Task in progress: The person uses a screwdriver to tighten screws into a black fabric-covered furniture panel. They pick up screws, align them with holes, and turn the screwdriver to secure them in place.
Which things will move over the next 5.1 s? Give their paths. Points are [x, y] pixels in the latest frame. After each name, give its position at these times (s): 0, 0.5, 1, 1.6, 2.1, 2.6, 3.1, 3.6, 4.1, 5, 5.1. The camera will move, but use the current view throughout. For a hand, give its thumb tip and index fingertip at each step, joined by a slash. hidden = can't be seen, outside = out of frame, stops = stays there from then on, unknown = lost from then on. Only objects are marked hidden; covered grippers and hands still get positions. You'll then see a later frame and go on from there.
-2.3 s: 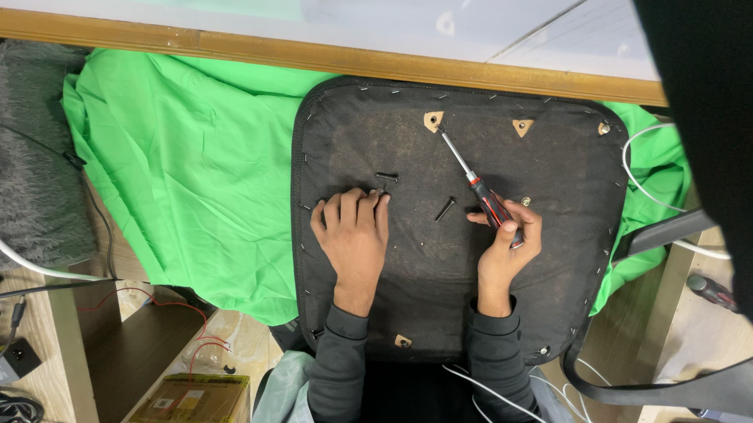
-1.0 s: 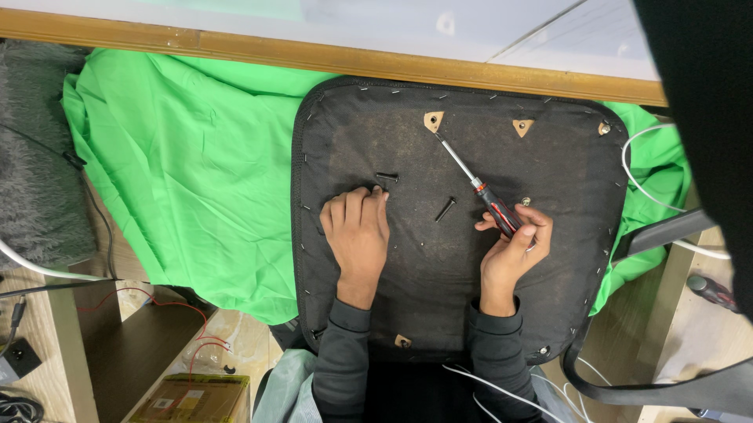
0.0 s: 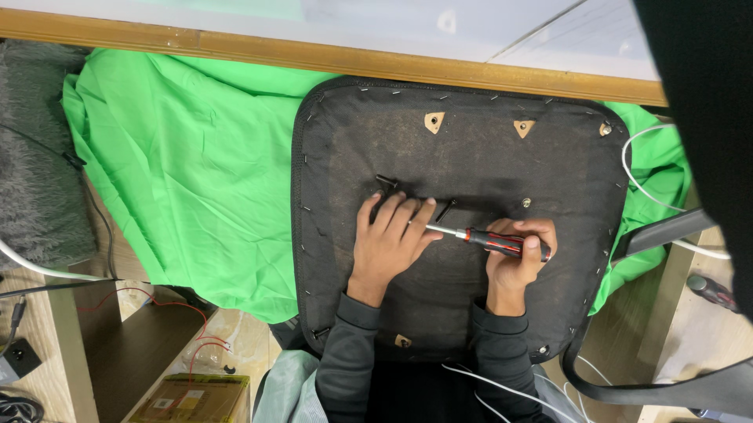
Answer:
red and black screwdriver: [476, 237] [494, 253] [532, 253] [521, 251] [523, 252] [518, 228] [513, 209] [522, 200] [520, 196] [515, 185] [513, 179]
black screw: [387, 181] [387, 181] [390, 183] [393, 186] [420, 187] [434, 133] hidden hidden hidden [435, 117] [433, 119]
left hand: [443, 236]/[426, 208] [453, 245]/[436, 243] [426, 202]/[405, 181] [395, 198]/[382, 174] [420, 193]/[417, 174] [433, 137]/[431, 124] [434, 127]/[436, 114] [435, 128]/[437, 114] [434, 125]/[437, 111] [438, 126]/[432, 106] [438, 126]/[430, 105]
right hand: [533, 239]/[519, 228] [467, 260]/[451, 236] [518, 225]/[509, 220] [508, 227]/[489, 224] [514, 229]/[488, 228] [509, 205]/[485, 199] [505, 185]/[483, 180] [512, 172]/[493, 174] [513, 170]/[492, 170] [504, 195]/[531, 193] [502, 195]/[529, 194]

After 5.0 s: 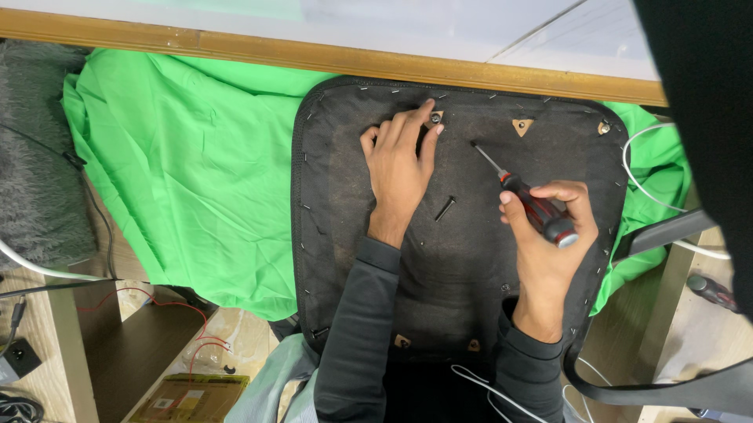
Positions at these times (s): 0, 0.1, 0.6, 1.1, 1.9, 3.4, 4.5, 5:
red and black screwdriver: [515, 187] [513, 181] [496, 171] [493, 168] [494, 167] [493, 162] stops
right hand: [504, 196]/[531, 195] [502, 196]/[529, 196] [492, 193]/[525, 180] [487, 187]/[522, 173] [489, 185]/[529, 171] [496, 184]/[569, 162] [509, 190]/[557, 196] [511, 185]/[561, 188]

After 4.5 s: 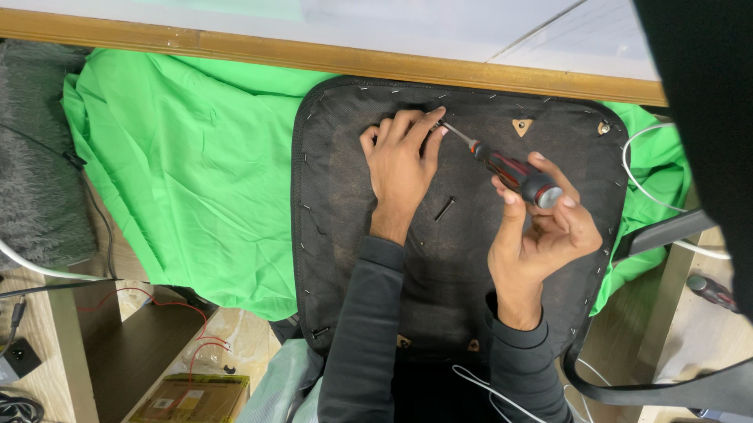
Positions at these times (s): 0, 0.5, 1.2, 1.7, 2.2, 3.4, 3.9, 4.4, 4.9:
red and black screwdriver: [492, 160] [495, 156] [484, 157] [481, 162] [497, 168] [479, 163] stops
right hand: [508, 190]/[557, 195] [510, 184]/[560, 187] [494, 190]/[544, 188] [480, 191]/[542, 190] [521, 190]/[571, 191] [476, 184]/[498, 178] [475, 185]/[493, 180] stops

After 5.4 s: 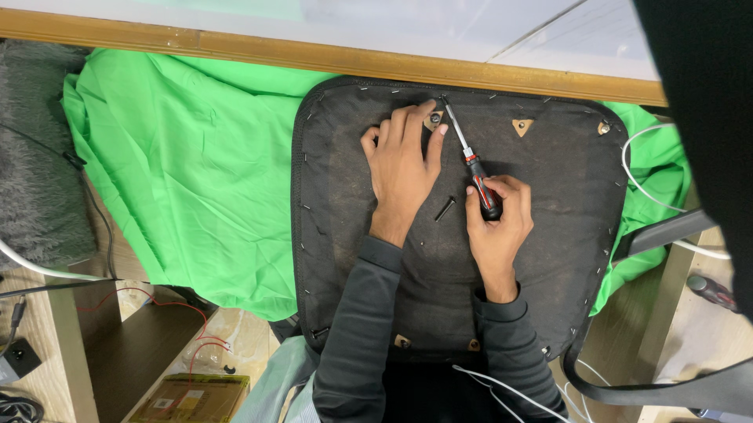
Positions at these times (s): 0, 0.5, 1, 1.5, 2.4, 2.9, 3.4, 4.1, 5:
red and black screwdriver: [474, 165] [472, 162] [469, 158] [469, 150] stops
right hand: [471, 187]/[487, 182] [470, 180]/[488, 175] [465, 176]/[485, 170] [464, 165]/[485, 163] stops

